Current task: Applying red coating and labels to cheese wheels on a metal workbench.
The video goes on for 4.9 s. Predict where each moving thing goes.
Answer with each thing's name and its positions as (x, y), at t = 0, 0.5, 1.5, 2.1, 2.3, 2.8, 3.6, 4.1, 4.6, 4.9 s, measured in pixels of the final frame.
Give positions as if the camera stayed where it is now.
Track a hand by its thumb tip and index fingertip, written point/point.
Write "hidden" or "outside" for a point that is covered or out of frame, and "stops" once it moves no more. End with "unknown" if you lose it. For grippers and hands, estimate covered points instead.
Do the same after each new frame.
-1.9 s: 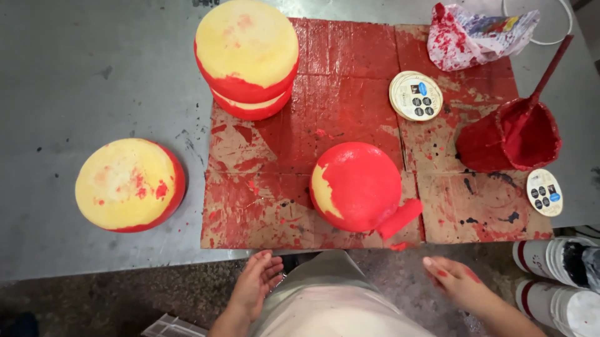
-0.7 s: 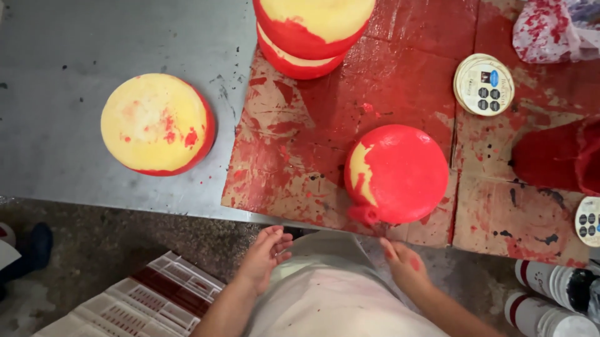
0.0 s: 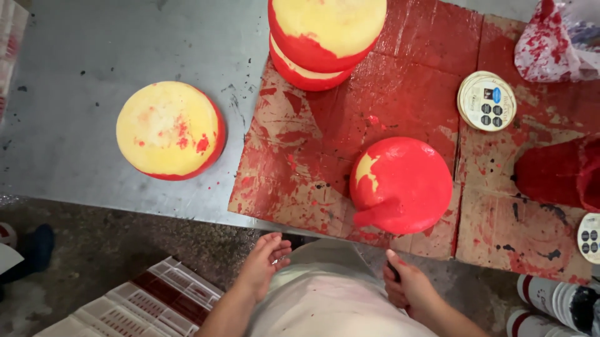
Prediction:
small red paint roller: (380, 213) (391, 227) (362, 201) (358, 193) (388, 139) (385, 143) (386, 151) (405, 181) (419, 193) (363, 188)
left hand: (278, 238)/(280, 236) (277, 231)/(278, 231) (280, 249)/(280, 247) (300, 247)/(299, 244) (297, 243)/(297, 242) (295, 237)/(295, 237) (283, 239)/(284, 238) (273, 242)/(274, 241) (282, 236)/(283, 235) (284, 238)/(285, 237)
right hand: (388, 246)/(390, 274) (407, 264)/(407, 291) (389, 165)/(406, 163) (377, 158)/(396, 150) (415, 116)/(439, 120) (422, 131)/(447, 138) (420, 138)/(450, 157) (442, 175)/(460, 187) (454, 195)/(467, 199) (402, 184)/(425, 200)

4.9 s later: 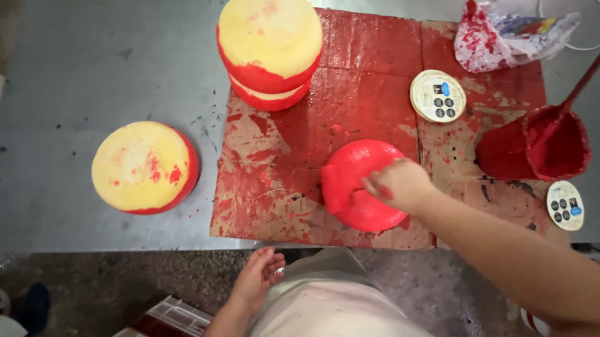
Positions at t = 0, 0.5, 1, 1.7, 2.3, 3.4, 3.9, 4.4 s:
small red paint roller: (334, 190) (358, 155) (390, 203) (414, 209) (355, 232) (387, 189) (318, 171) (421, 175)
left hand: (270, 251)/(271, 250) (275, 247)/(276, 246) (265, 253)/(267, 251) (271, 248)/(274, 246) (265, 251)/(268, 247) (294, 242)/(294, 241) (286, 251)/(286, 247) (301, 223)/(300, 220)
right hand: (368, 180)/(393, 192) (392, 157)/(411, 173) (426, 219)/(438, 213) (445, 235)/(463, 235) (380, 245)/(393, 249) (430, 220)/(428, 211) (342, 153)/(349, 146) (458, 193)/(468, 197)

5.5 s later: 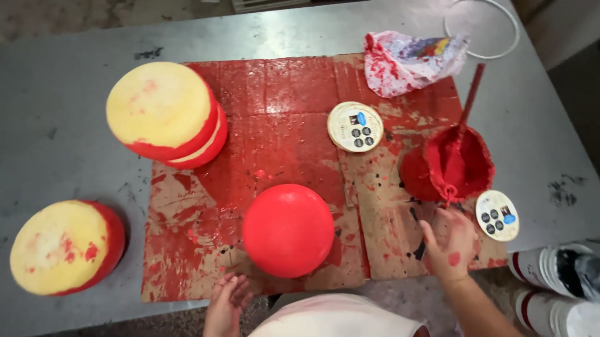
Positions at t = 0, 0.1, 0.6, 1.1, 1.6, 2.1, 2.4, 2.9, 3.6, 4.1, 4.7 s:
round Holanda cheese label: (356, 127) (356, 127) (359, 127) (357, 129) (361, 126) (357, 133) (357, 130) (325, 156) (285, 233) stops
left hand: (234, 279)/(233, 274) (235, 281)/(233, 277) (224, 322)/(220, 319) (225, 310)/(224, 307) (223, 303)/(224, 296) (221, 306)/(220, 300) (217, 315)/(216, 309) (230, 285)/(230, 275) (267, 232)/(259, 234) (265, 232)/(247, 218) (279, 250)/(266, 222)
right hand: (422, 221)/(436, 210) (394, 202)/(399, 191) (348, 154)/(351, 141) (352, 149)/(355, 149) (367, 130)/(373, 128) (359, 142)/(361, 132) (355, 139)/(362, 137) (348, 166)/(345, 162) (308, 248)/(300, 243) (320, 241)/(305, 236) (308, 236)/(309, 204)

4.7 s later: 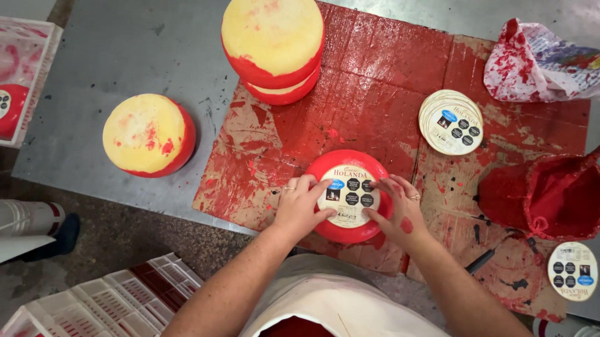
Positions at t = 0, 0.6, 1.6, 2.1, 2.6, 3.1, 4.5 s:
red-coated cheese wheel: (348, 197) (348, 197) (348, 197) (348, 197) (348, 197) (348, 197) (201, 205)
round Holanda cheese label: (349, 196) (348, 195) (346, 197) (346, 197) (346, 197) (346, 197) (191, 215)
left hand: (331, 213)/(329, 181) (323, 210)/(321, 187) (280, 228)/(274, 209) (278, 240)/(270, 221) (276, 235)/(269, 219) (282, 190)/(300, 195) (98, 213)/(144, 205)
right hand: (365, 211)/(380, 181) (345, 207)/(345, 198) (351, 223)/(343, 219) (330, 187)/(324, 176) (398, 211)/(394, 194) (410, 180)/(391, 186) (265, 161)/(257, 168)

